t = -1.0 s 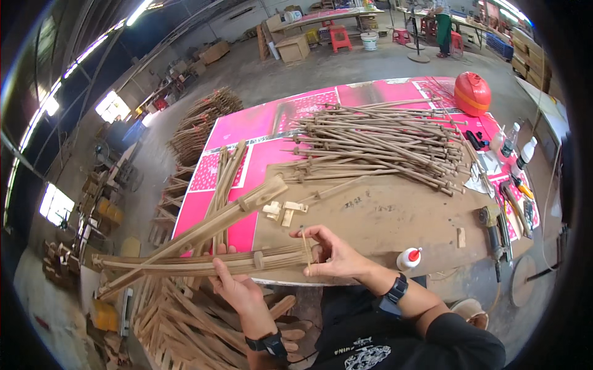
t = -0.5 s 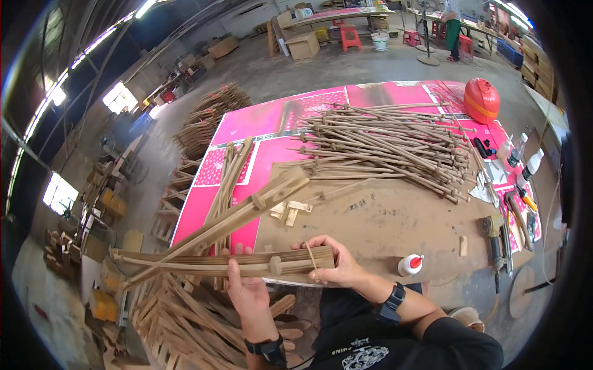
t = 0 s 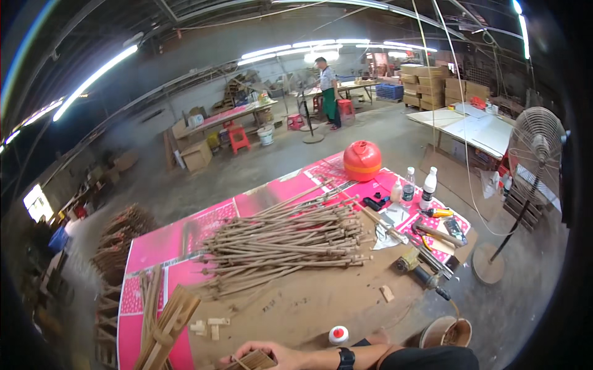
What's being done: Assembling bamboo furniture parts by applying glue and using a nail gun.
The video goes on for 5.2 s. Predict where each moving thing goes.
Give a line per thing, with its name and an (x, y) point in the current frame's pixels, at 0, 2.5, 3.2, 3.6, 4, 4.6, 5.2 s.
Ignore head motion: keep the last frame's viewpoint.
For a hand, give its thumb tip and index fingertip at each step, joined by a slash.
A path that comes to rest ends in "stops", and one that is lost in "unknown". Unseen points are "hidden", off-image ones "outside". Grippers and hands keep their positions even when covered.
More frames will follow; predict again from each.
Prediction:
crossed bamboo slat assembly: (170, 331) outside outside outside outside (187, 317) (153, 325)
tan rubber band: (243, 364) outside outside (258, 369) hidden hidden hidden
left hand: outside outside outside outside outside/(194, 357) (195, 369)/(192, 354) outside/(202, 366)
right hand: outside/(235, 356) (267, 359)/(254, 364) (255, 356)/(249, 364) (262, 361)/(257, 363) (250, 351)/(250, 348) (294, 355)/(277, 350) (291, 355)/(282, 361)

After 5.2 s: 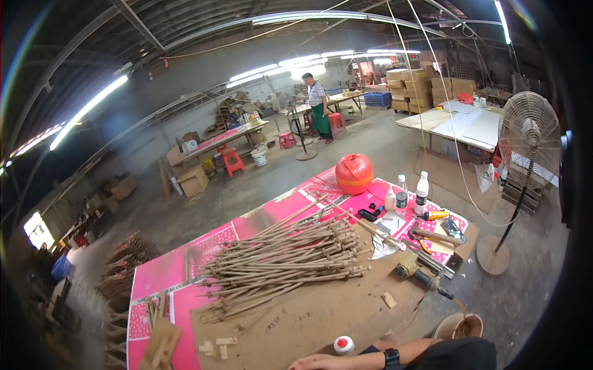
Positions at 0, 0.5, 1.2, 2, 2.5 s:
crossed bamboo slat assembly: (161, 348) (98, 345) (204, 323) (147, 352) (160, 359)
right hand: (296, 369)/outside outside outside outside outside/(291, 360)

